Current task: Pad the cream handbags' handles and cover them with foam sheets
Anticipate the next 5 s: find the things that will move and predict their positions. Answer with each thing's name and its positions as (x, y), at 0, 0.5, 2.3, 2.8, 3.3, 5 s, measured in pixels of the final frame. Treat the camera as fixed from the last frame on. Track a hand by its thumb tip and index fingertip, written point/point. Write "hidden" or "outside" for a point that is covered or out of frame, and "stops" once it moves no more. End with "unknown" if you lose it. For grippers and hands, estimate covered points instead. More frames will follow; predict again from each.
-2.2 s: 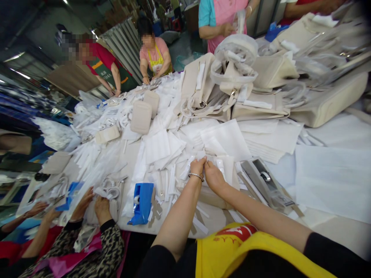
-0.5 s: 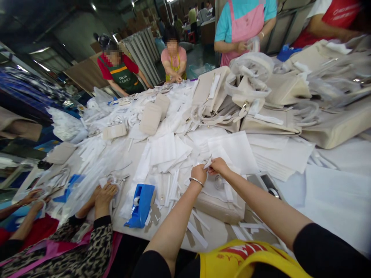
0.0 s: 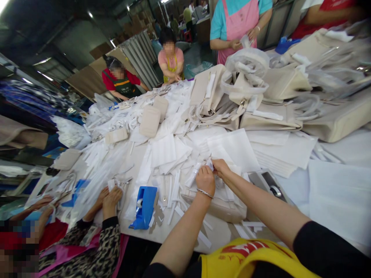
small white foam wrapping strip: (208, 164) (206, 166) hidden (206, 167) (207, 171) (205, 179)

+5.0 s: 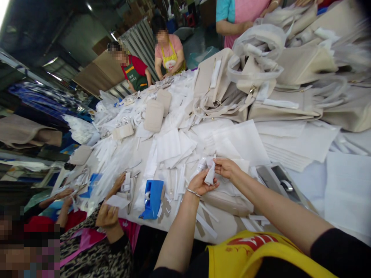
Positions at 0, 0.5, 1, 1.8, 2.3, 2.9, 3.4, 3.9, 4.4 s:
small white foam wrapping strip: (210, 173) (211, 171) (210, 163) (211, 165) (212, 164) (212, 165) (213, 168) (214, 165) (213, 178)
left hand: (209, 170)/(214, 172) (211, 171)/(210, 175) (212, 166)/(210, 167) (212, 167)/(214, 166) (211, 170)/(212, 165) (212, 174)/(215, 167) (211, 166)/(214, 168) (214, 167)/(216, 171) (216, 168)/(216, 170)

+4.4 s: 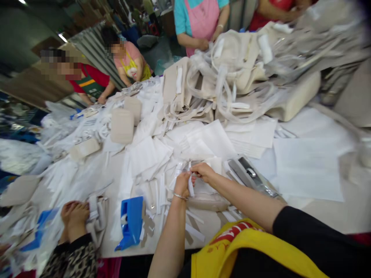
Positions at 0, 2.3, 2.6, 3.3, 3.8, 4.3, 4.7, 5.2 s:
small white foam wrapping strip: (191, 182) (189, 178) (189, 174) (189, 175) (189, 174) (190, 191) stops
left hand: (192, 171)/(193, 174) (190, 178)/(192, 180) (190, 176)/(194, 178) (189, 181)/(191, 179) (188, 179)/(191, 181) (190, 179)/(191, 182) stops

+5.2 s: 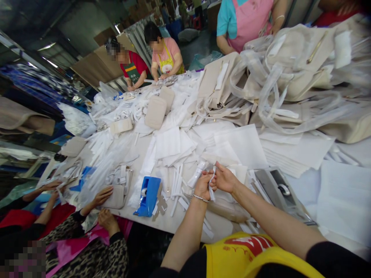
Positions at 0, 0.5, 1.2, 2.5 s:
small cream handbag with wrapped handles: (223, 195) (223, 195) (223, 195) (222, 187)
small white foam wrapping strip: (212, 185) (213, 185) (216, 167) hidden
left hand: (216, 176)/(216, 176) (215, 174)/(216, 176) (211, 175)/(207, 171) (221, 151)/(220, 150)
right hand: (215, 165)/(213, 173) (214, 169)/(211, 173) (222, 175)/(219, 173) (226, 152)/(224, 150)

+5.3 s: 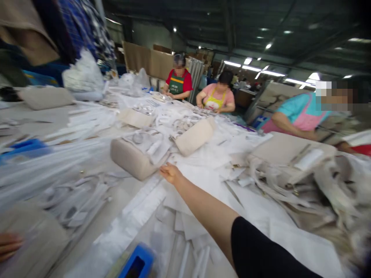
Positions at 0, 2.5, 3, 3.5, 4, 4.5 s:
cream handbag with gold bar and long strap: (290, 158) (325, 236) hidden outside outside outside

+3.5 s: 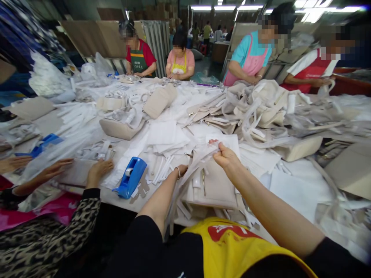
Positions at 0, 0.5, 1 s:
cream handbag with gold bar and long strap: (212, 184) (216, 172) (223, 171)
left hand: (191, 162)/(191, 164) (187, 177)/(182, 168) (199, 174)/(193, 169)
right hand: (219, 143)/(219, 140) (234, 170)/(237, 167) (235, 177)/(234, 172)

